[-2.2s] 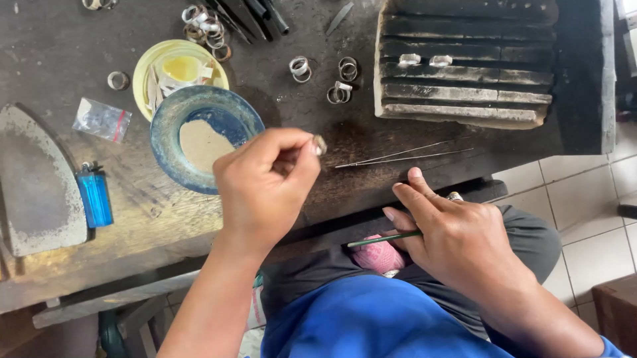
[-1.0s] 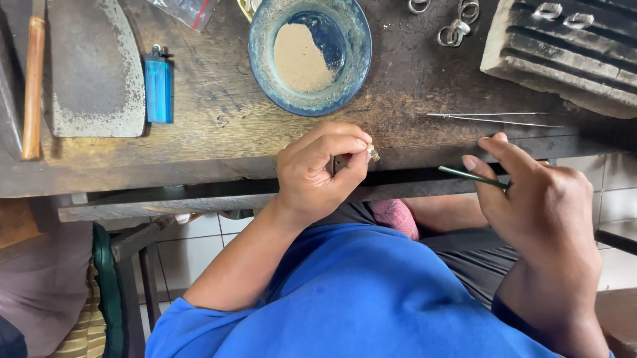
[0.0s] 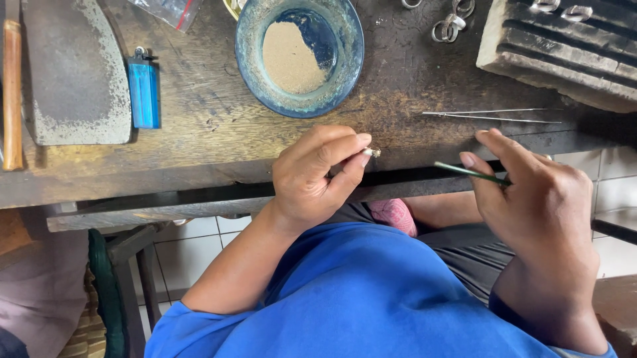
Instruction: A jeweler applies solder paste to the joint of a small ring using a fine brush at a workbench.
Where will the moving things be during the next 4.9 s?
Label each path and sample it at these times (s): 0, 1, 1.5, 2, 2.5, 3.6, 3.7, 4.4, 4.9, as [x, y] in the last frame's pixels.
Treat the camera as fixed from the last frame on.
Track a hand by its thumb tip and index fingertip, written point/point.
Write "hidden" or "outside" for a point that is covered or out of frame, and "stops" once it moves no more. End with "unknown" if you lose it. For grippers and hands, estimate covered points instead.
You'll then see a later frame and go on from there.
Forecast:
small metal ring: [371, 152] [375, 164] [381, 165] [373, 166] [361, 155] [358, 146] [357, 145] [354, 135] [351, 128]
fine green brush: [474, 174] [439, 228] [431, 185] [459, 164] [431, 172] [395, 203] stops
left hand: [364, 149]/[365, 140] [371, 158]/[377, 152] [373, 164]/[380, 155] [367, 157]/[375, 153] [361, 147]/[366, 143] [351, 143]/[345, 161] [348, 143]/[344, 160] [344, 136]/[345, 148] [341, 131]/[342, 142]
right hand: [480, 160]/[485, 138] [409, 177]/[405, 165] [392, 163]/[389, 160] [407, 156]/[407, 150] [419, 152]/[404, 148] [403, 174]/[409, 153] stops

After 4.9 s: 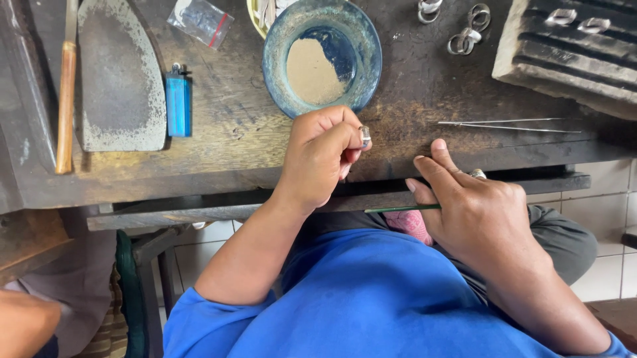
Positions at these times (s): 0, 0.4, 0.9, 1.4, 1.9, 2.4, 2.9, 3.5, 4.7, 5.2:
small metal ring: [364, 136] [322, 119] [279, 34] [304, 80] [302, 73] [307, 79] [307, 75] [307, 75] [282, 22] [314, 153]
fine green brush: [406, 208] [410, 204] outside outside outside outside outside outside outside outside
left hand: [355, 138]/[356, 149] [315, 118]/[316, 131] [276, 43]/[270, 52] [311, 100]/[290, 102] [311, 89]/[287, 94] [316, 93]/[292, 99] [317, 89]/[290, 97] [316, 88]/[288, 96] [283, 32]/[282, 47] [317, 158]/[322, 170]
right hand: [415, 181]/[421, 160] [419, 180]/[426, 155] outside outside outside/[396, 7] outside/[391, 12] outside/[385, 14] outside/[384, 16] outside/[389, 22] [381, 6]/[388, 30]

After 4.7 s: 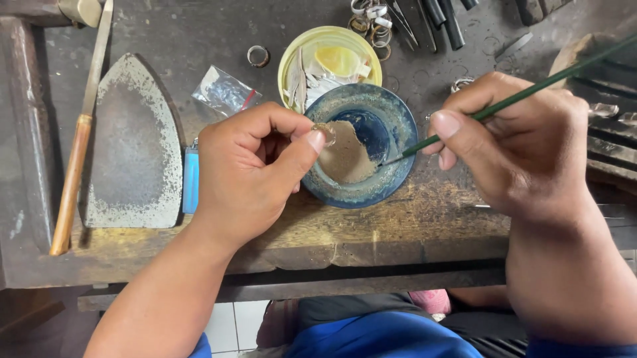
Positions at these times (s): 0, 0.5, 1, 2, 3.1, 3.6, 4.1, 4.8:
small metal ring: [323, 134] [354, 271] [344, 267] [397, 246] [400, 230] stops
fine green brush: [508, 102] [496, 106] [481, 113] [494, 112] [538, 90] [548, 85] [553, 82] [556, 84]
small plastic bag with yellow contents: [338, 62] [338, 62] [338, 62] [338, 62] [338, 62] [347, 57] [313, 7] [306, 14]
left hand: [319, 134]/[316, 149] [350, 266]/[355, 278] [332, 260]/[339, 268] [394, 245]/[368, 247] [301, 80]/[295, 99] [300, 56]/[308, 71] [310, 57]/[312, 42] [315, 74]/[324, 77]
right hand: [434, 111]/[436, 133] [427, 115]/[432, 138] [423, 117]/[427, 137] [450, 105]/[451, 119] [455, 94]/[461, 118] [456, 92]/[462, 116] stops

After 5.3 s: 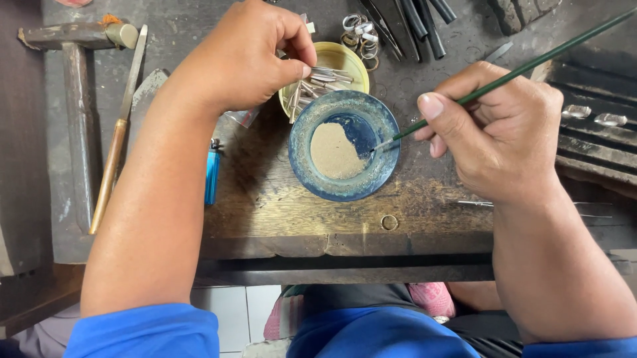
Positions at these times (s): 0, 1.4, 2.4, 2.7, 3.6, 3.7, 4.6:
fine green brush: [500, 82] [408, 91] [421, 80] stops
tapered silver strip: hidden [348, 137] [355, 125] stops
left hand: [300, 68]/[311, 71] [337, 143]/[344, 132] [323, 136]/[334, 145] [323, 136]/[334, 145] [323, 136]/[334, 146] [323, 136]/[334, 145] [332, 145]/[336, 119]
right hand: [422, 91]/[429, 113] [377, 126]/[378, 138] [388, 111]/[390, 133] stops

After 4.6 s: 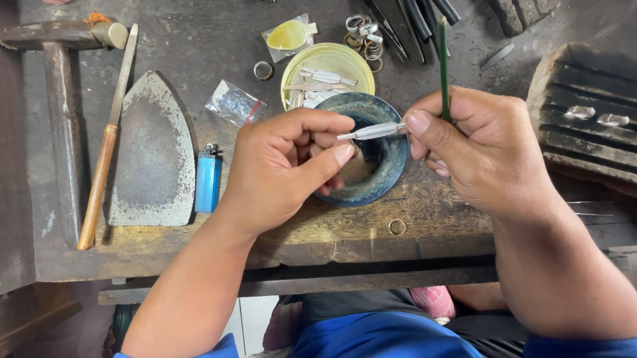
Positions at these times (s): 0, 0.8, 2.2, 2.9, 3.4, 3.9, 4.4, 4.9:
fine green brush: [444, 82] [445, 81] [456, 81] [448, 89] [383, 108] [381, 110] [377, 113] [353, 139]
tapered silver strip: [374, 131] [375, 131] [381, 133] [343, 95] [330, 76] [335, 82] [329, 75] [338, 79]
left hand: [348, 153]/[352, 126] [347, 146]/[349, 133] [342, 142]/[361, 139] [309, 107]/[328, 116] [298, 98]/[320, 102] [302, 103]/[321, 104] [294, 99]/[315, 100] [303, 104]/[325, 101]
right hand: [409, 114]/[412, 141] [410, 114]/[412, 141] [415, 113]/[415, 137] [439, 119]/[411, 78] [395, 141]/[375, 109] [395, 143]/[370, 112] [393, 145]/[368, 117] [374, 169]/[355, 120]

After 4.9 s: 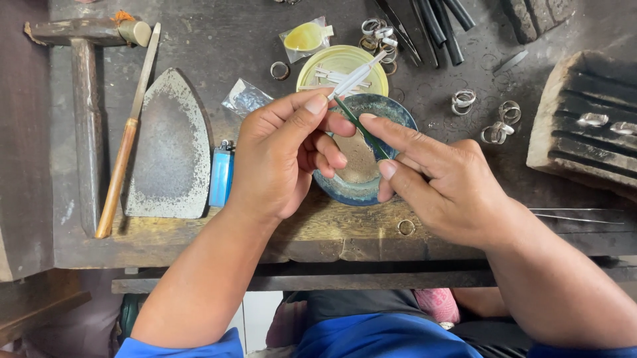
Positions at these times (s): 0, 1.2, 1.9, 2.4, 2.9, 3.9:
fine green brush: [366, 136] [432, 71] [419, 84] [419, 86] [417, 85] [453, 83]
tapered silver strip: [354, 78] [365, 95] [382, 130] [387, 138] [384, 136] [388, 130]
left hand: [320, 101]/[340, 99] [328, 108]/[334, 121] [351, 135]/[348, 153] [364, 149]/[358, 162] [358, 145]/[357, 162] [355, 142]/[354, 153]
right hand: [386, 166]/[369, 118] [438, 109]/[436, 76] [415, 121]/[417, 100] [415, 122]/[417, 101] [415, 125]/[417, 101] [421, 112]/[425, 131]

